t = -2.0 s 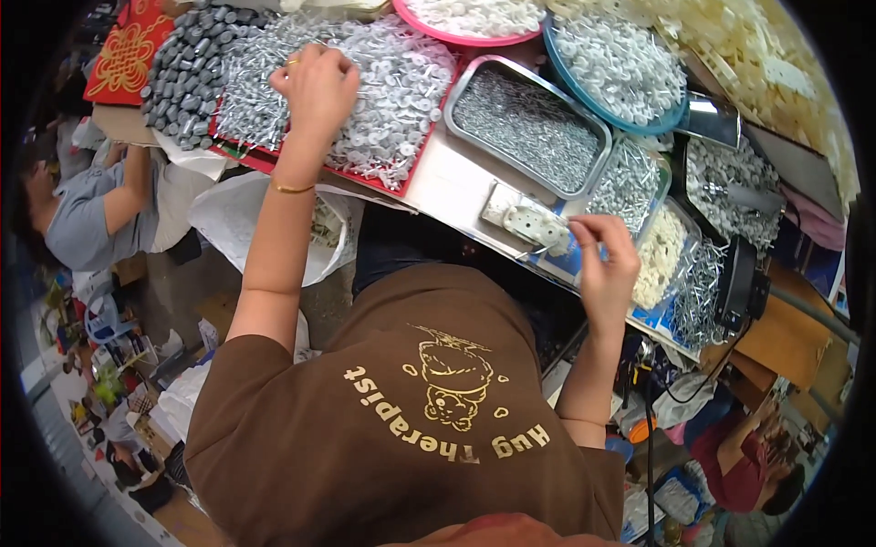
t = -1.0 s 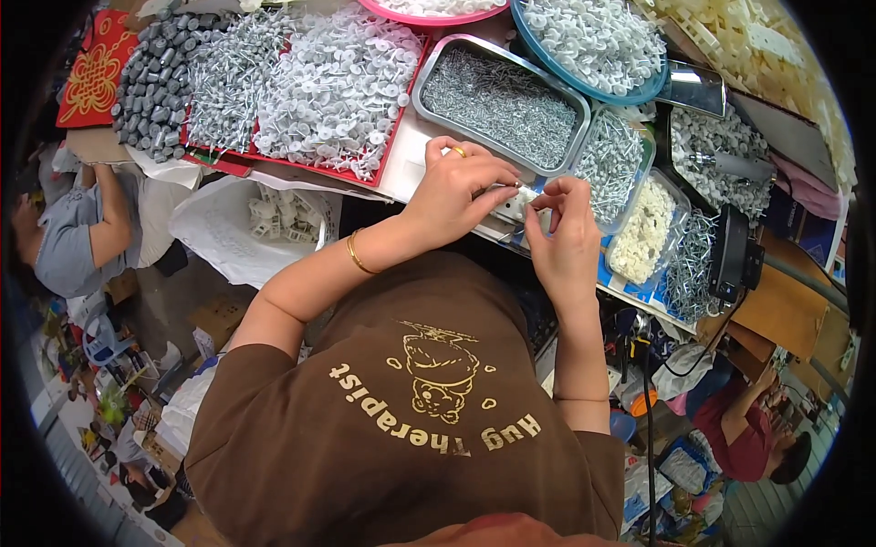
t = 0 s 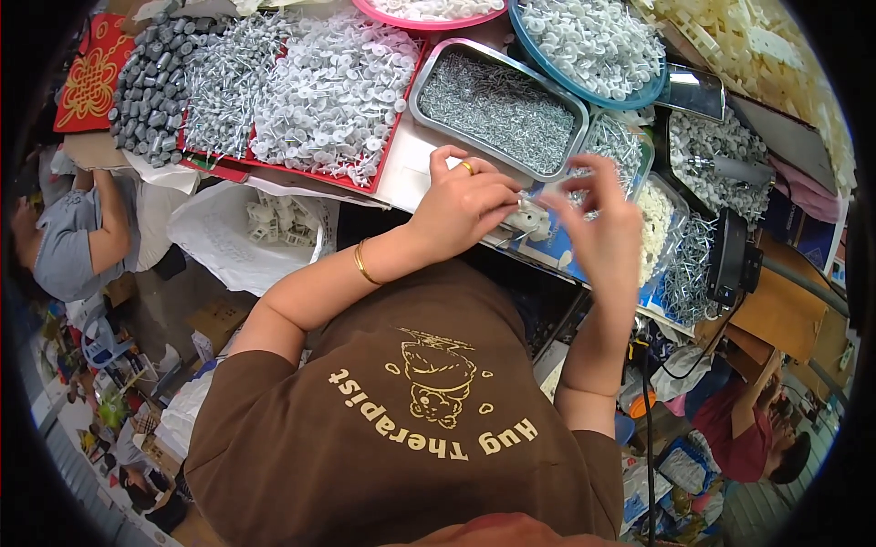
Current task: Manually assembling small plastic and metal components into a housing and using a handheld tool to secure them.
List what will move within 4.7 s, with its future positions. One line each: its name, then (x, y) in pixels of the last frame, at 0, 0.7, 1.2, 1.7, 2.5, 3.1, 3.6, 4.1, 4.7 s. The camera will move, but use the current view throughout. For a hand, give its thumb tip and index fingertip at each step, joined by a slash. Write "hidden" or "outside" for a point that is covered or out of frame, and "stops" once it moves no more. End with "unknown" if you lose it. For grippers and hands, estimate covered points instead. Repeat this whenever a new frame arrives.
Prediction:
small white plastic gear: hidden (628, 91) (563, 147) (517, 161) hidden hidden hidden hidden hidden
small white plastic cog: hidden hidden (491, 143) (502, 158) hidden hidden hidden hidden hidden
tiny white plastic pinion: hidden hidden hidden hidden hidden hidden hidden (493, 143) (500, 222)
left hand: (509, 210)/(511, 204) (426, 8)/(419, 1) (479, 137)/(481, 132) (485, 154)/(495, 150) (516, 211)/(510, 198) outside outside (486, 153)/(490, 142) (489, 224)/(490, 214)
right hand: (558, 184)/(579, 161) (639, 79)/(638, 86) (565, 139)/(568, 127) (527, 158)/(533, 154) (534, 125)/(545, 121) (570, 170)/(574, 166) (575, 176)/(580, 172) (520, 157)/(512, 145) (536, 190)/(549, 176)

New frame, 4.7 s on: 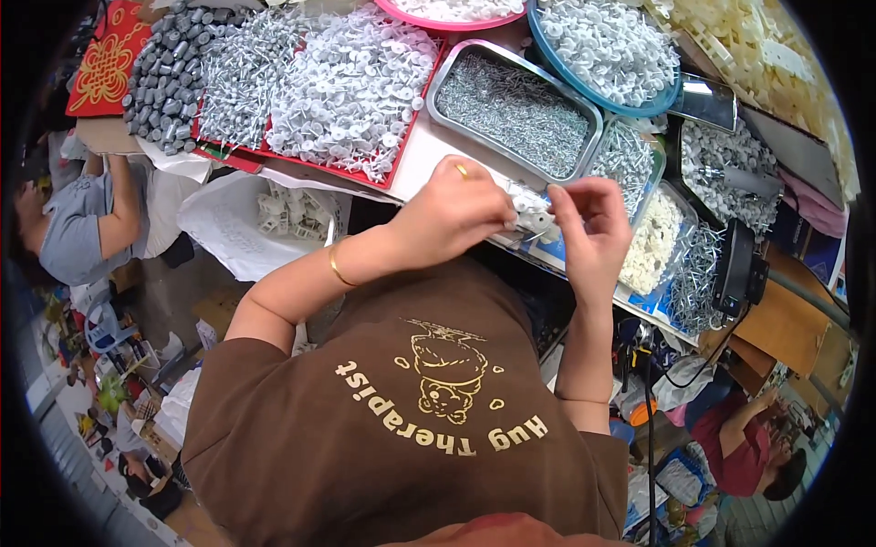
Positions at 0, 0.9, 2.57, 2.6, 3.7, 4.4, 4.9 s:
cream perforated housing cover: hidden hidden hidden hidden hidden (648, 87) (634, 168)
left hand: (501, 224)/(502, 214) (478, 182)/(479, 168) (494, 199)/(502, 193) (494, 199)/(502, 193) (256, 62)/(250, 58) (197, 86)/(195, 76) (195, 78)/(189, 64)
right hand: (548, 193)/(561, 179) (530, 219)/(528, 194) (529, 222)/(537, 216) (529, 220)/(538, 215) (714, 67)/(727, 55) (670, 100)/(681, 93) (650, 172)/(660, 165)

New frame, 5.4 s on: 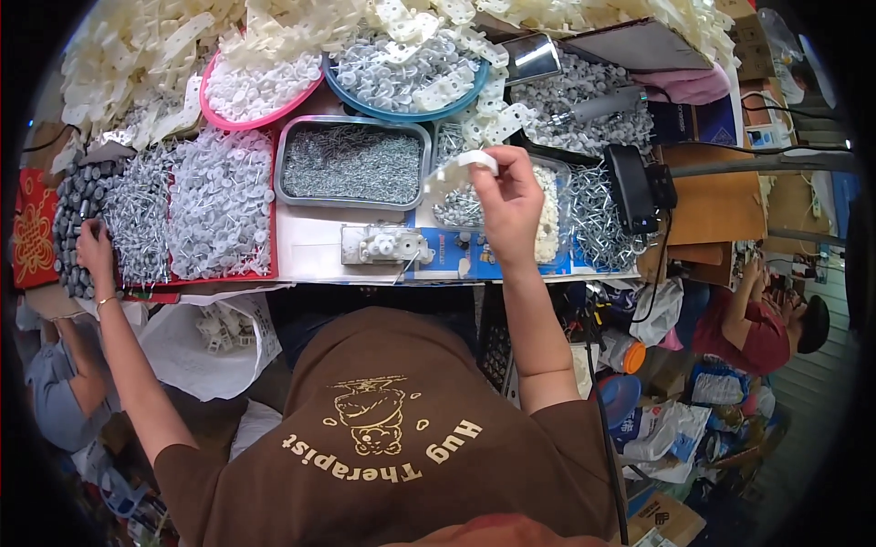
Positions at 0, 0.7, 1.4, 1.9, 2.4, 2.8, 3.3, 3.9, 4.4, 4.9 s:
cream perforated housing cover: (460, 167) (475, 185) (443, 233) (477, 217) (388, 242) (395, 244) stops
dark gray metal flywheel: (93, 227) (172, 228) (412, 242) (411, 244) hidden hidden hidden hidden hidden hidden
left hand: (104, 218)/(97, 212) (418, 268)/(405, 235) (419, 256)/(417, 222) (411, 262)/(401, 214) (367, 254)/(361, 245) (386, 265)/(376, 227) (381, 264)/(378, 234) (385, 261)/(383, 224) (377, 267)/(384, 235) (371, 259)/(375, 234)
right hand: (476, 169)/(483, 158) (465, 186)/(462, 180) (423, 240)/(433, 231) (464, 227)/(476, 207) (394, 257)/(394, 224) (413, 259)/(411, 225) (419, 257)/(417, 227) (421, 256)/(418, 225) (413, 255)/(418, 228) (401, 294)/(413, 271)

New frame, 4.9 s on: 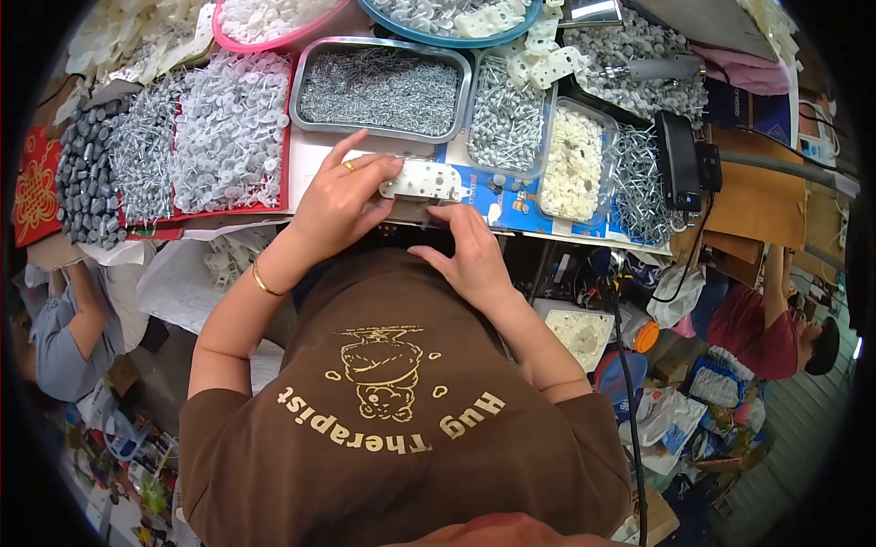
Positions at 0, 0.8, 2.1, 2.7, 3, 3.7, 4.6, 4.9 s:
left hand: (390, 197)/(397, 170) (397, 200)/(397, 169) (377, 156)/(372, 153) (389, 179)/(381, 175) (400, 112)/(391, 107) (395, 105)/(386, 101) (382, 189)/(378, 185) (386, 198)/(378, 195)
right hand: (420, 238)/(437, 214) (550, 191)/(558, 191) (464, 207)/(458, 195) (432, 115)/(439, 106) (431, 114)/(440, 106) (435, 111)/(444, 105) (447, 134)/(451, 128) (435, 115)/(440, 106)

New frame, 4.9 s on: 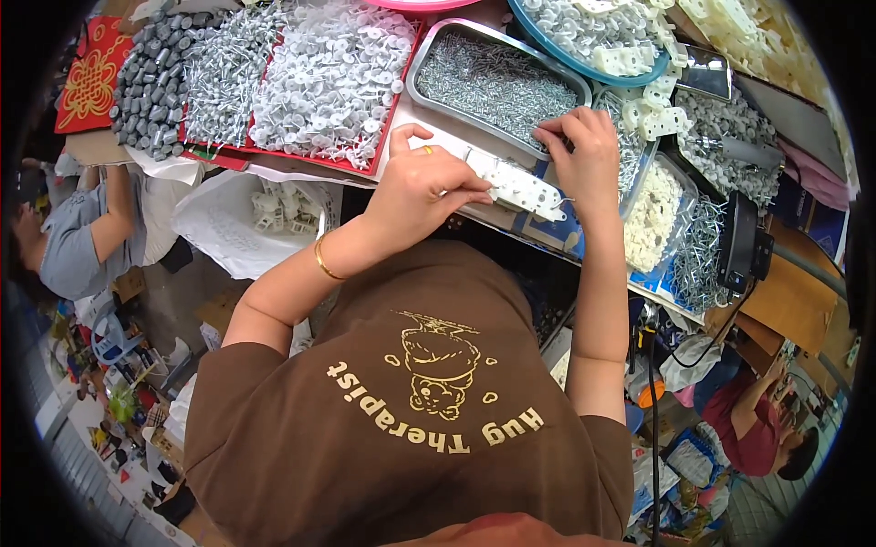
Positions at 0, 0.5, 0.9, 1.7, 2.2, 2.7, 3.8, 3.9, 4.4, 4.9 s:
gray electric screwdriver: (747, 153) (747, 153) (747, 153) (807, 190) (700, 248) (691, 258) (680, 273) (683, 279) (686, 282) (681, 275)
cream perforated housing cover: (523, 190) (534, 201) (521, 192) (521, 192) (535, 199) (548, 206) (551, 206) (553, 205) (548, 200) hidden
left hand: (482, 198)/(475, 192) (514, 215)/(522, 208) (506, 112)/(500, 110) (505, 121)/(498, 118) (542, 230)/(538, 218) (543, 220)/(555, 196) (532, 220)/(530, 216) (529, 220)/(529, 218) (527, 222)/(530, 219) (535, 219)/(537, 217)
right hand: (543, 131)/(550, 124) (555, 195)/(561, 192) (630, 152)/(632, 145) (789, 167)/(803, 178) (699, 225)/(653, 174) (648, 227)/(628, 200) (684, 374)/(637, 201) (679, 379)/(641, 207) (692, 387)/(655, 154) (691, 375)/(626, 191)

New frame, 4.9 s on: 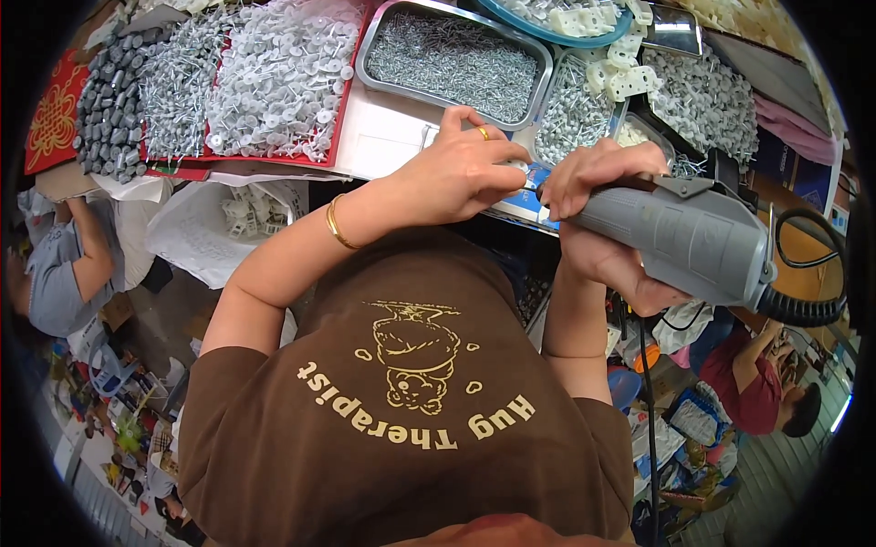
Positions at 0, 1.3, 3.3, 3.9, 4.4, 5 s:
gray electric screwdriver: (667, 235) (654, 220) (700, 224) (675, 209) (639, 174) (549, 173)
cream perforated housing cover: hidden hidden (505, 173) (491, 166) (472, 161) (451, 164)
left hand: (504, 191)/(506, 189) (509, 193)/(510, 179) (522, 220)/(533, 170) (480, 181)/(494, 145) (465, 184)/(456, 155) (462, 181)/(462, 147)
right hand: (687, 341)/(597, 151) (680, 337)/(582, 150) (736, 316)/(638, 124) (694, 307)/(592, 131) (650, 316)/(533, 103) (482, 218)/(458, 150)

